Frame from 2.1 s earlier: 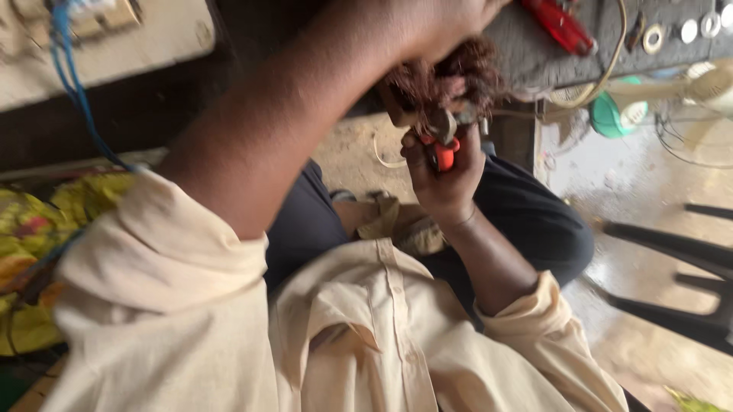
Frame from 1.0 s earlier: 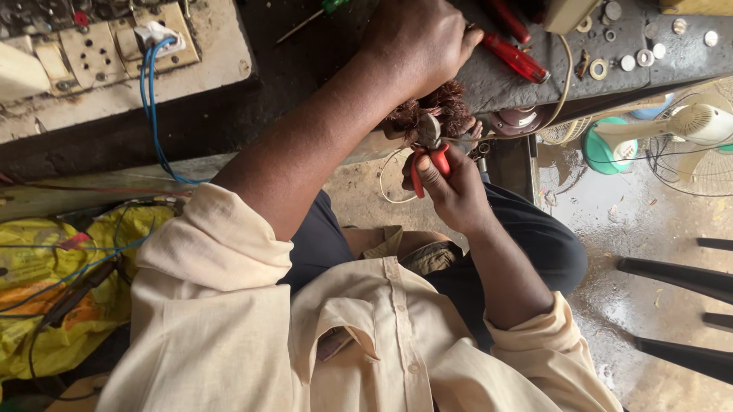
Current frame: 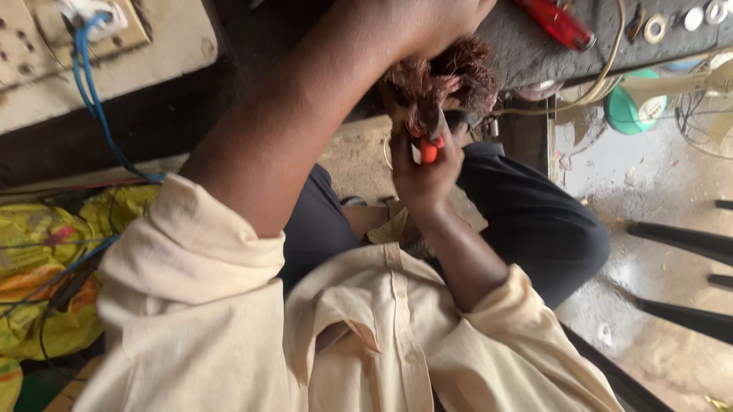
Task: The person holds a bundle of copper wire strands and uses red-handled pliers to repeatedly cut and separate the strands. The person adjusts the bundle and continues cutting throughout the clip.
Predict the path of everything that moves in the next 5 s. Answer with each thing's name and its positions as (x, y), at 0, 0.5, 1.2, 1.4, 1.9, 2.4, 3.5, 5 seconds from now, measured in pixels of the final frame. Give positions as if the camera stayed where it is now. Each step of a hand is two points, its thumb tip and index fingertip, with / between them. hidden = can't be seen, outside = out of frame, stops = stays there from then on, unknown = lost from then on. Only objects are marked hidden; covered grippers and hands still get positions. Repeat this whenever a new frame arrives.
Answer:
copper wire bundle: hidden hidden (418, 68) (431, 59) (434, 58) (450, 77) (446, 74) (447, 68)
red-handled cutting pliers: (431, 140) (433, 128) (427, 143) (435, 129) (429, 141) (424, 141) (433, 179) (508, 141)
right hand: (402, 123)/(416, 100) (412, 150)/(408, 146) (413, 157)/(404, 156) (424, 147)/(411, 151) (413, 168)/(404, 153) (402, 156)/(396, 155) (419, 205)/(417, 187) (480, 156)/(471, 141)

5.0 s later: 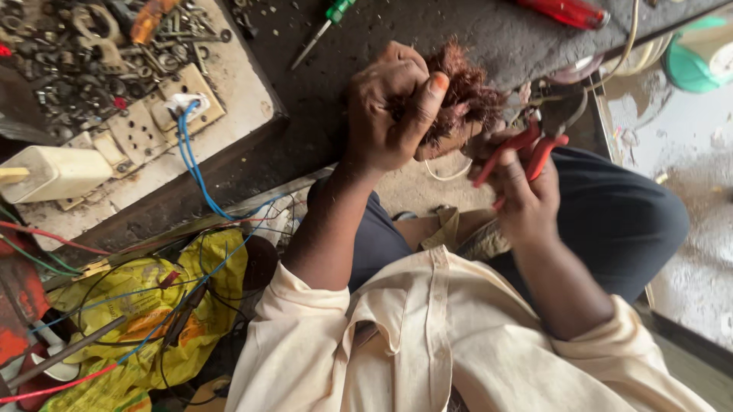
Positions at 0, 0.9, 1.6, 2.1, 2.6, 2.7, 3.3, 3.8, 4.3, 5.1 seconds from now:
copper wire bundle: (456, 97) (449, 90) (449, 100) (455, 100) (447, 103) (449, 104) (450, 107) (455, 113) (445, 98) (441, 98)
red-handled cutting pliers: (534, 142) (447, 167) (508, 178) (484, 177) (472, 162) (471, 158) (470, 157) (468, 167) (476, 159) (489, 31)
left hand: (438, 77)/(410, 112) (435, 75)/(411, 106) (437, 84)/(409, 115) (439, 87)/(412, 114) (434, 90)/(408, 116) (435, 90)/(410, 116) (435, 95)/(407, 120) (445, 92)/(410, 118) (427, 75)/(406, 107) (422, 75)/(396, 110)
right hand: (508, 161)/(497, 148) (440, 154)/(447, 125) (490, 199)/(492, 177) (482, 211)/(478, 177) (473, 200)/(465, 170) (471, 194)/(462, 163) (456, 189)/(450, 176) (435, 182)/(436, 174) (443, 156)/(445, 146) (489, 71)/(499, 14)

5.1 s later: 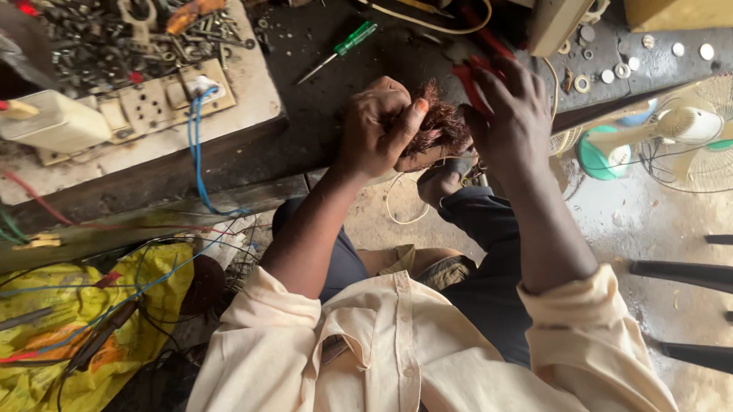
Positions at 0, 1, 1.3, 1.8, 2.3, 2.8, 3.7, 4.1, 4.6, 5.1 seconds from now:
copper wire bundle: (435, 124) (435, 118) (437, 123) (438, 118) (438, 122) (447, 124) (435, 95) (427, 95) (416, 107) (425, 97)
red-handled cutting pliers: (470, 82) (452, 62) (452, 62) (452, 62) (452, 62) (452, 62) (452, 61) (439, 66) (427, 87) (540, 161)
left hand: (422, 102)/(395, 130) (429, 107)/(399, 135) (431, 115)/(404, 139) (435, 124)/(410, 136) (431, 124)/(407, 139) (437, 127)/(419, 134) (442, 127)/(413, 127) (434, 122)/(412, 122) (400, 94)/(392, 118) (418, 94)/(403, 110)
right hand: (470, 112)/(481, 68) (463, 120)/(465, 114) (441, 189)/(470, 162) (407, 185)/(427, 150) (381, 209)/(411, 169) (437, 222)/(465, 190) (454, 102)/(470, 68) (442, 115)/(451, 77) (434, 124)/(441, 73) (542, 184)/(549, 157)

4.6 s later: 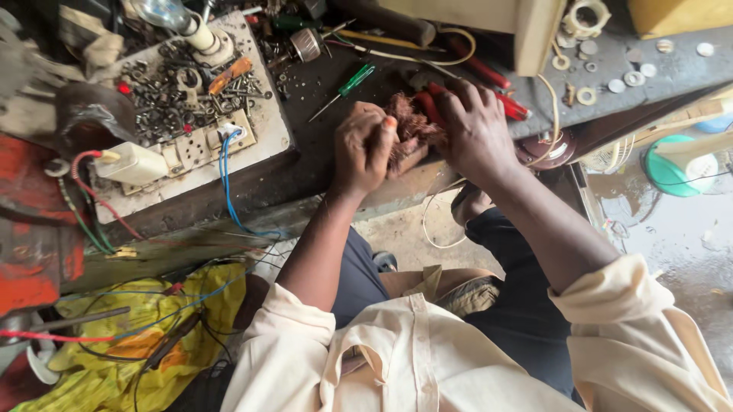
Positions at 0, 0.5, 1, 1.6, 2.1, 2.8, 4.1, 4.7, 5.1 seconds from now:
copper wire bundle: (408, 128) (409, 124) (426, 136) (424, 135) (422, 134) (422, 137) (430, 145) (427, 136) (428, 139)
red-handled cutting pliers: (431, 98) (544, 176) (528, 227) (509, 227) (448, 222) (461, 207) (450, 214) (432, 217) (449, 219)
left hand: (390, 118)/(386, 139) (400, 124)/(391, 135) (424, 155)/(413, 152) (421, 159)/(412, 154) (428, 163)/(413, 157) (431, 168)/(413, 161) (424, 146)/(404, 162) (417, 135)/(399, 152) (424, 144)/(402, 159)
right hand: (437, 137)/(441, 86) (541, 203)/(553, 173) (511, 264)/(511, 223) (495, 269)/(496, 241) (466, 256)/(451, 242) (482, 238)/(464, 223) (444, 238)/(432, 219) (432, 238)/(423, 226) (451, 243)/(441, 223)

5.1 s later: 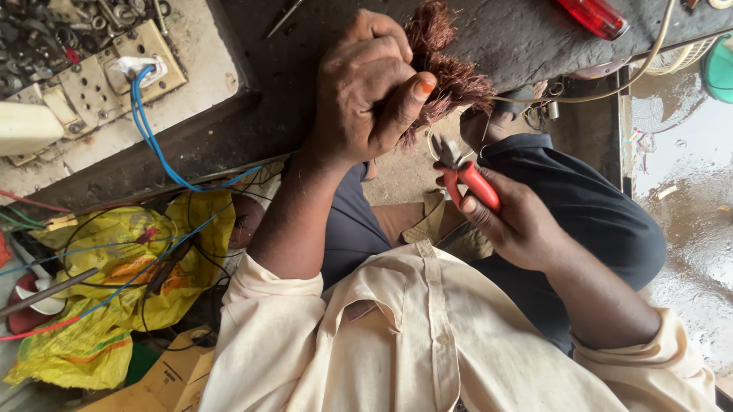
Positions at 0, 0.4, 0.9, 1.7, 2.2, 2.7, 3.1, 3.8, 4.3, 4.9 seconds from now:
copper wire bundle: (444, 73) (448, 76) (450, 78) (451, 74) (452, 80) (452, 84) (449, 87) (452, 90) (451, 87) (448, 84)
red-handled cutting pliers: (463, 174) (471, 161) (471, 164) (452, 151) (460, 163) (460, 169) (462, 169) (461, 163) (448, 151) (442, 135)
left hand: (436, 82)/(406, 99) (437, 86)/(406, 104) (437, 85)/(405, 105) (428, 67)/(397, 95) (440, 84)/(409, 103) (444, 93)/(405, 110) (436, 92)/(406, 110) (440, 80)/(401, 107) (436, 64)/(395, 96) (428, 51)/(390, 86)
right hand: (461, 207)/(452, 178) (468, 195)/(465, 164) (468, 197)/(464, 172) (424, 172)/(434, 162) (441, 185)/(438, 174) (445, 194)/(445, 168) (449, 194)/(445, 175) (442, 190)/(435, 169) (423, 174)/(429, 158) (410, 133)/(423, 121)

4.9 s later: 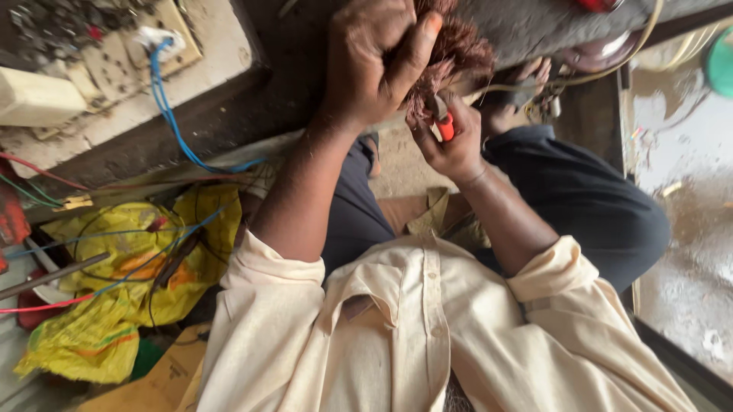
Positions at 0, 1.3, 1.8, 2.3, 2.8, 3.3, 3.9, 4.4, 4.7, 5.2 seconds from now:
copper wire bundle: (449, 51) (452, 57) (448, 60) (449, 62) (449, 64) (450, 68) (448, 83) (453, 65) (459, 64) (455, 58)
red-handled cutting pliers: (442, 119) (453, 185) (454, 147) (459, 145) (459, 140) (459, 146) (442, 144) (459, 137) (461, 145) (455, 133)
left hand: (430, 19)/(396, 56) (432, 26)/(401, 65) (434, 40)/(404, 73) (439, 44)/(404, 79) (442, 48)/(409, 80) (444, 51)/(412, 84) (441, 46)/(417, 78) (429, 26)/(418, 57) stops
right hand: (412, 118)/(424, 106) (444, 206)/(436, 174) (444, 173)/(448, 132) (451, 175)/(451, 149) (451, 160)/(442, 145) (434, 175)/(432, 157) (417, 134)/(422, 123) (442, 141)/(450, 125) (440, 155)/(447, 142) (433, 134)/(440, 128)

